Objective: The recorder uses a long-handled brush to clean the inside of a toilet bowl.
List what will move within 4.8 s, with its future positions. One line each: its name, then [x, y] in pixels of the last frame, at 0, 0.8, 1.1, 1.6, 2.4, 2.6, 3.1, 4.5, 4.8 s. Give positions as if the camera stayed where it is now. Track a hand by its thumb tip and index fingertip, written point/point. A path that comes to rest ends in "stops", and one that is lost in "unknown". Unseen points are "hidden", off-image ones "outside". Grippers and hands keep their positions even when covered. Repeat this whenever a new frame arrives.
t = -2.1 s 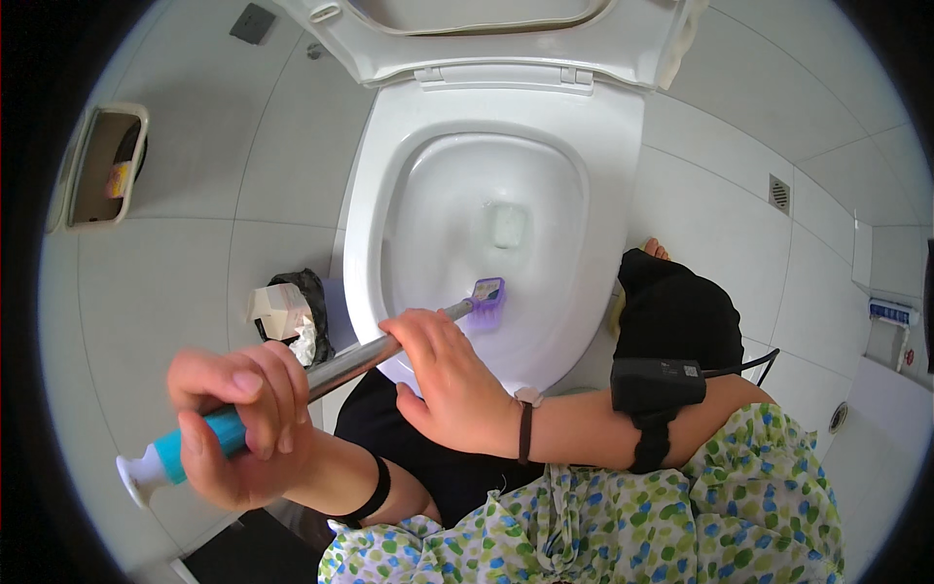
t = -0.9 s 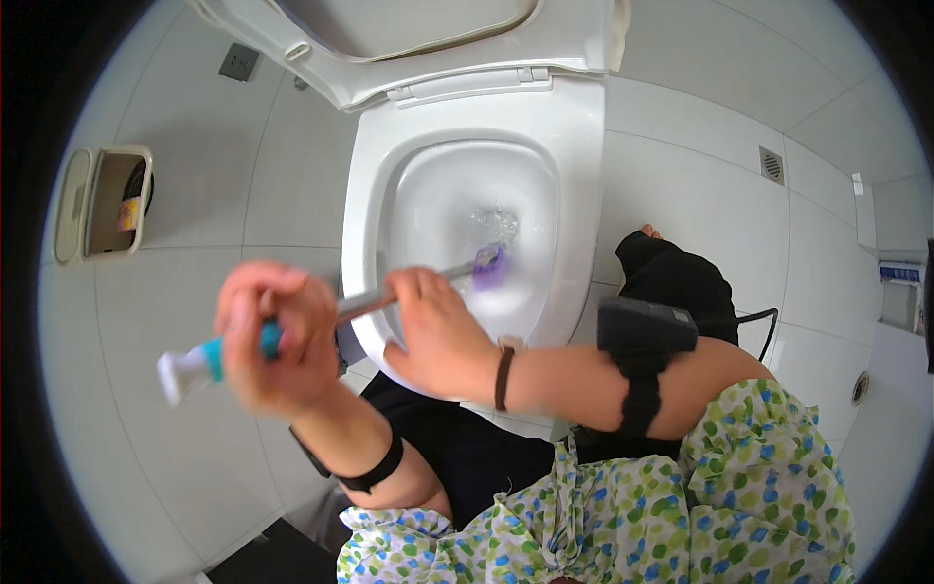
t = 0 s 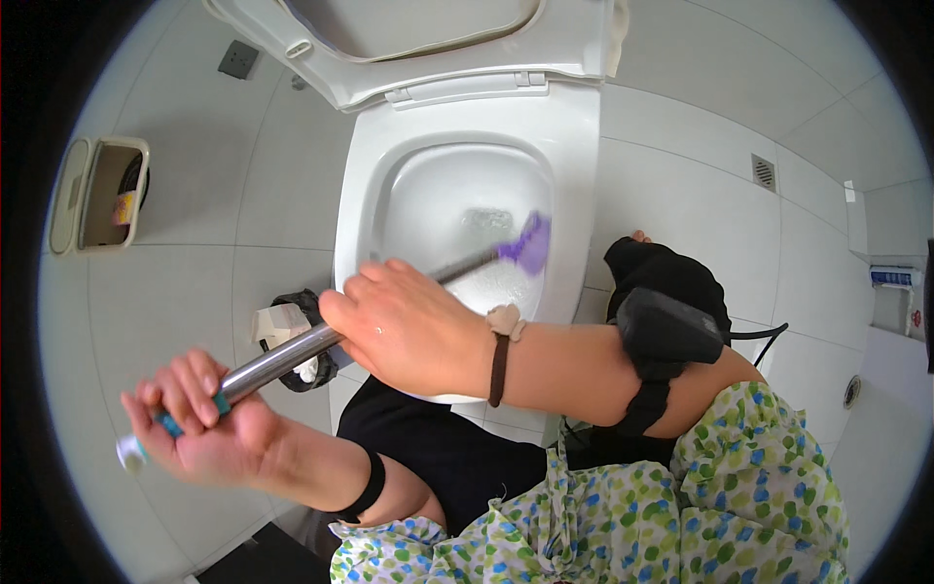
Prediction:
long-handled toilet brush with purple head: [324, 337] [333, 370] [358, 412] [379, 411] [383, 454] [396, 517] [445, 556] [498, 339] [511, 394]
left hand: [131, 398]/[151, 393] outside/[378, 561] outside/[418, 576] outside outside/[475, 573] outside outside [470, 511]/[474, 485] [451, 551]/[460, 532]
right hand: [354, 328]/[356, 316] [339, 344]/[324, 343] [374, 374]/[357, 374] [361, 341]/[387, 327] [349, 409]/[361, 398] [364, 482]/[376, 468] [432, 542]/[446, 531] [470, 277]/[492, 276] [490, 343]/[511, 343]

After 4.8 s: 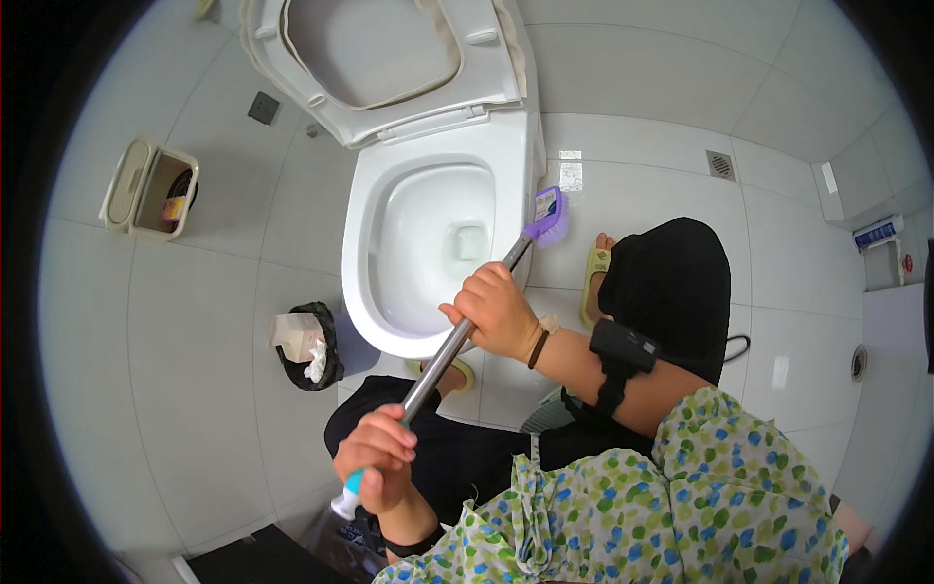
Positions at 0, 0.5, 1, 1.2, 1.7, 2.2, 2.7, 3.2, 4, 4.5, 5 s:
long-handled toilet brush with purple head: [454, 343] [415, 349] [402, 413] [379, 449] [344, 387] [367, 268] [394, 231] [386, 237] [390, 245] [389, 246] [395, 241]
left hand: [373, 475]/[394, 470] [352, 521]/[364, 513] [324, 576]/[343, 573] outside [283, 414]/[315, 427] [336, 240]/[343, 271] [332, 162]/[344, 197] [327, 171]/[335, 204] [347, 185]/[349, 204] [338, 186]/[348, 206] [353, 174]/[355, 196]
right hand: [449, 311]/[467, 312] [400, 325]/[421, 322] [387, 415]/[400, 404] [375, 463]/[373, 449] [362, 402]/[340, 381] [380, 286]/[372, 280] [410, 248]/[433, 256] [393, 246]/[419, 254] [397, 257]/[413, 259] [395, 257]/[413, 260] [393, 247]/[408, 248]

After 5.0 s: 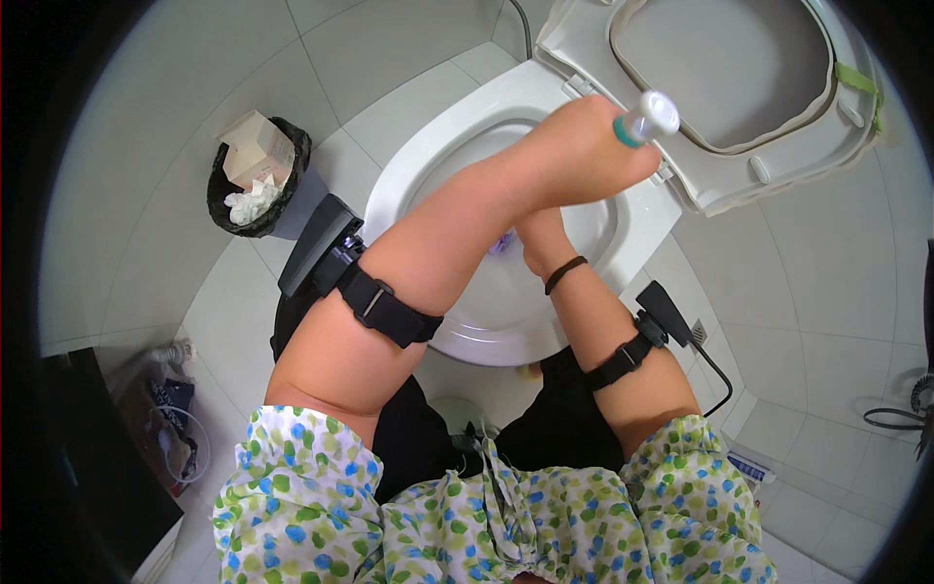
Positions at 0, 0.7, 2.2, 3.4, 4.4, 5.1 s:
long-handled toilet brush with purple head: [550, 196] [570, 166] [684, 170] [542, 229] [612, 159] [620, 172]
left hand: [657, 164]/[620, 162] [692, 100]/[680, 44] [506, 41]/[509, 60] [679, 113]/[653, 123] [234, 366]/[311, 242] [544, 557]/[579, 481]
right hand: [503, 175]/[504, 184] [533, 140]/[533, 176] [666, 135]/[661, 165] [512, 237]/[517, 227] [589, 172]/[595, 166] [569, 168]/[581, 157]

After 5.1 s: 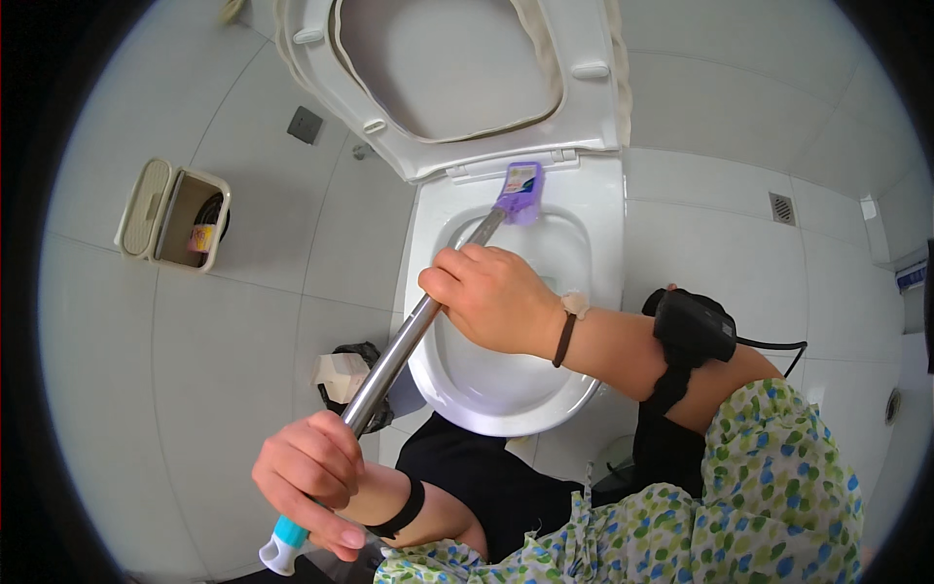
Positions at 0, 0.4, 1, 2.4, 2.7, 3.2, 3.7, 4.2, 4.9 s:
long-handled toilet brush with purple head: [413, 330] [469, 340] [574, 433] [591, 197] [559, 216] [560, 324] [650, 392] [759, 331] [763, 256]
left hand: [363, 559]/[359, 533] [564, 530]/[578, 462] [659, 515]/[680, 504] [570, 354]/[576, 351] [572, 352]/[576, 349] [590, 393]/[589, 391] [352, 381]/[388, 367] [344, 356]/[385, 345] [366, 333]/[405, 329]
right hand: [448, 299]/[443, 290] [486, 296]/[450, 267] [625, 445]/[601, 397] [659, 197]/[644, 189] [601, 212]/[589, 203] [651, 320]/[630, 314] [772, 387]/[749, 380] [860, 353]/[842, 346] [839, 278]/[822, 269]

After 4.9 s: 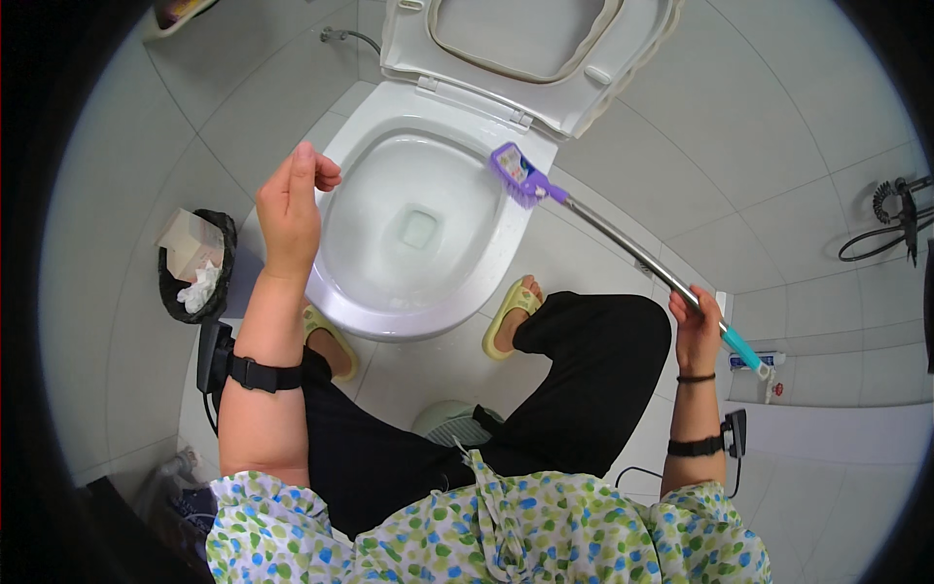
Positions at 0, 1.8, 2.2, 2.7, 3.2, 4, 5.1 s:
long-handled toilet brush with purple head: [647, 260] [471, 230] [507, 186] [546, 267] [462, 238] [540, 263] [565, 188]
left hand: [302, 148]/[331, 171] [299, 206]/[304, 204] [296, 211]/[314, 227] [285, 226]/[303, 236] [290, 221]/[305, 234] [288, 230]/[294, 235] [317, 228]/[290, 198]
right hand: [708, 295]/[693, 286] [469, 227]/[474, 224] [489, 177]/[490, 183] [544, 239]/[548, 262] [451, 235]/[456, 237] [503, 265]/[496, 269] [558, 197]/[557, 196]

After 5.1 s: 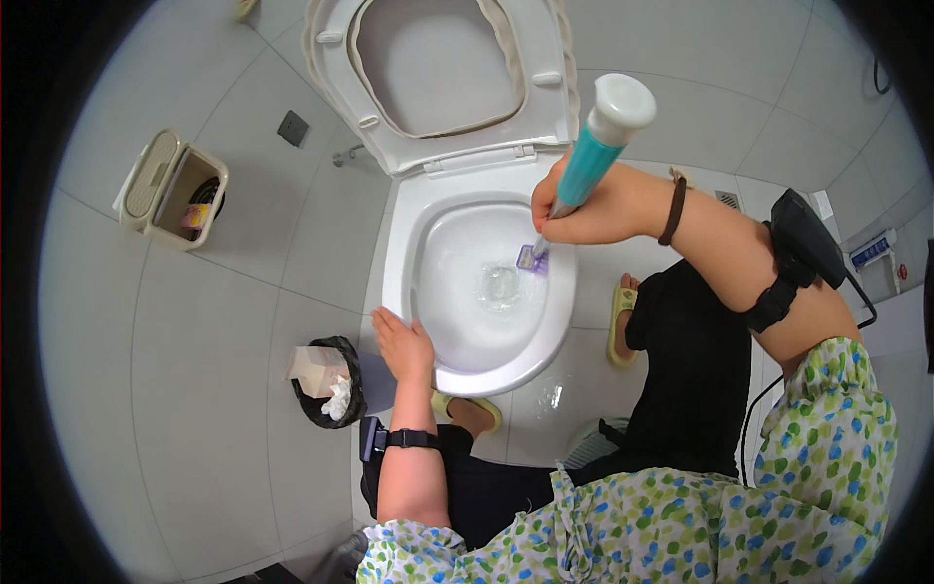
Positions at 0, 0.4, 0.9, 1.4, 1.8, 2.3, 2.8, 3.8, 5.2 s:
long-handled toilet brush with purple head: [556, 213] [478, 261] [436, 260] [417, 302] [436, 270] [400, 327] [423, 299] [421, 289] [439, 310]
left hand: [411, 322]/[378, 309] [423, 250]/[412, 187] [380, 215]/[395, 234] [341, 270]/[383, 275] [371, 235]/[389, 240] [256, 303]/[290, 292] [279, 303]/[311, 296] [301, 363]/[317, 342] [289, 477]/[277, 421]
right hand: [553, 225]/[555, 224] [460, 272]/[482, 269] [439, 281]/[446, 273] [410, 328]/[423, 324] [441, 295]/[439, 280] [415, 346]/[425, 342] [436, 310]/[451, 302] [439, 297]/[439, 286] [444, 314]/[452, 302]

